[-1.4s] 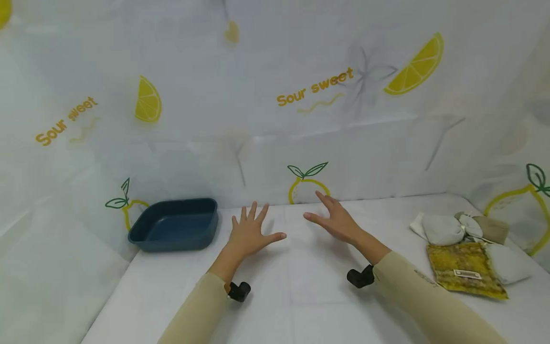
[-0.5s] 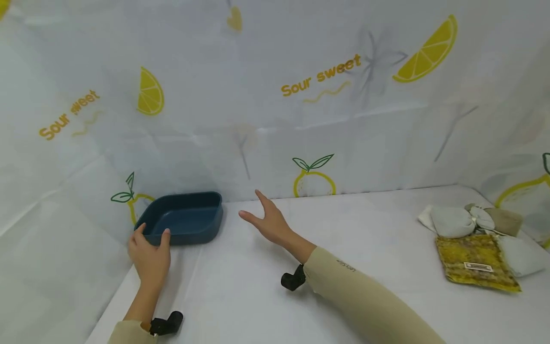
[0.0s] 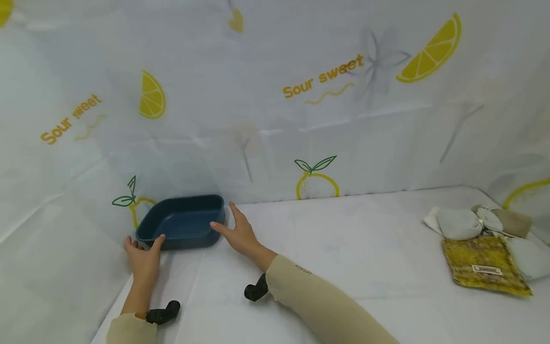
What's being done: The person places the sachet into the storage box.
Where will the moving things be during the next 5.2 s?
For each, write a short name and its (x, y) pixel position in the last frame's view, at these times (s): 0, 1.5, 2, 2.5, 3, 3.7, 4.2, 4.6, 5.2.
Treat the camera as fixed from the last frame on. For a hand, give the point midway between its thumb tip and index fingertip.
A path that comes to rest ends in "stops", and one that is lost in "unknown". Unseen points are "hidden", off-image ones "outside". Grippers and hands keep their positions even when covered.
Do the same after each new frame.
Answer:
dark blue storage box: (181, 222) (225, 219) (253, 217) (289, 213) (316, 210) (329, 209) stops
yellow herb sachet: (485, 266) (485, 266) (485, 266) (485, 266) (485, 266) (485, 266) (485, 266) (485, 266) (473, 265)
left hand: (147, 236) (198, 228) (227, 225) (265, 218) (293, 214) (307, 212) stops
right hand: (227, 212) (260, 217) (291, 215) (330, 210) (361, 205) (378, 206) (395, 215) (452, 236) (462, 261)

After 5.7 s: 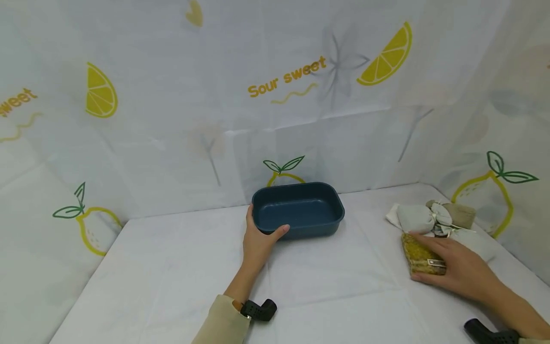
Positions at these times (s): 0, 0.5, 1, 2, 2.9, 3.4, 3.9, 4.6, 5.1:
yellow herb sachet: (428, 256) (424, 255) (432, 234) (326, 179) (304, 205) (310, 212) stops
right hand: (418, 256) (416, 255) (430, 231) (322, 180) (301, 208) (305, 206) (349, 197) (398, 198) (431, 200)

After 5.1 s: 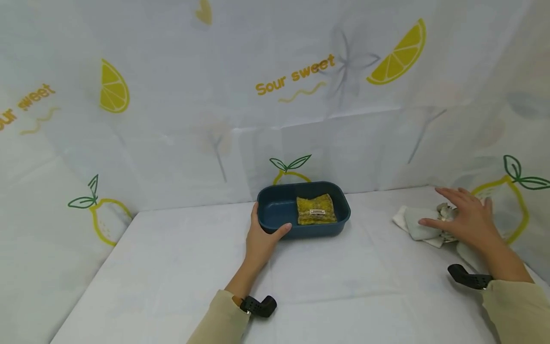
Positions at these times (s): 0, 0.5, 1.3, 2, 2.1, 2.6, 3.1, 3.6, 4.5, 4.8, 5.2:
tan burlap drawstring sachet: (469, 220) (469, 220) (461, 218) (456, 216) (456, 215) (438, 202) (400, 198) (345, 186) (318, 197) (325, 195) (329, 201)
small pale sachet with round tag: (424, 224) (424, 224) (424, 224) (418, 223) (417, 222) (404, 220) (374, 219) stops
right hand: (439, 203) (458, 204) (465, 207) (448, 214) (448, 212) (430, 205) (392, 201) (341, 191) (314, 203) (324, 195) (365, 196)

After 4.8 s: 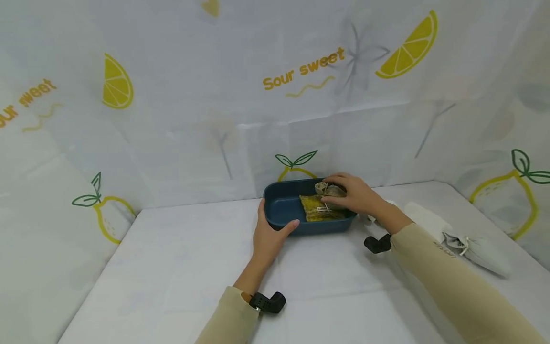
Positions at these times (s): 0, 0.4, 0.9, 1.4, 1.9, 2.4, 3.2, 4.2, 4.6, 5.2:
small pale sachet with round tag: (387, 217) (387, 217) (387, 217) (387, 217) (383, 214) (381, 216) (388, 205) (324, 187) (302, 191) (296, 205)
right hand: (331, 192) (372, 192) (390, 196) (385, 204) (380, 212) (376, 214) (384, 206) (323, 190) (300, 195) (296, 209)

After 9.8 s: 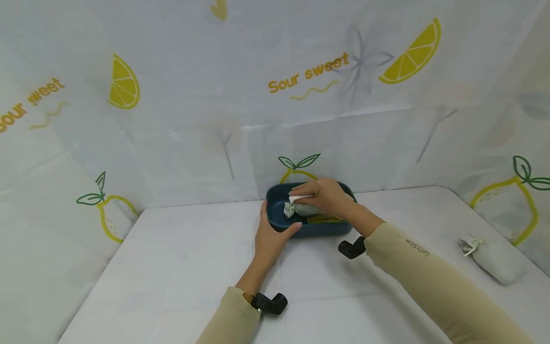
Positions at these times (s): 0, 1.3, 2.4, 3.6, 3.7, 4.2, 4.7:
flat white sachet: (299, 200) (299, 216) stops
large pale gray drawstring sachet: (495, 260) (495, 260) (495, 260) (487, 254) (486, 254) (487, 253) (478, 240)
right hand: (300, 200) (305, 196) (455, 192) (473, 240) (471, 242) (475, 246) (462, 235)

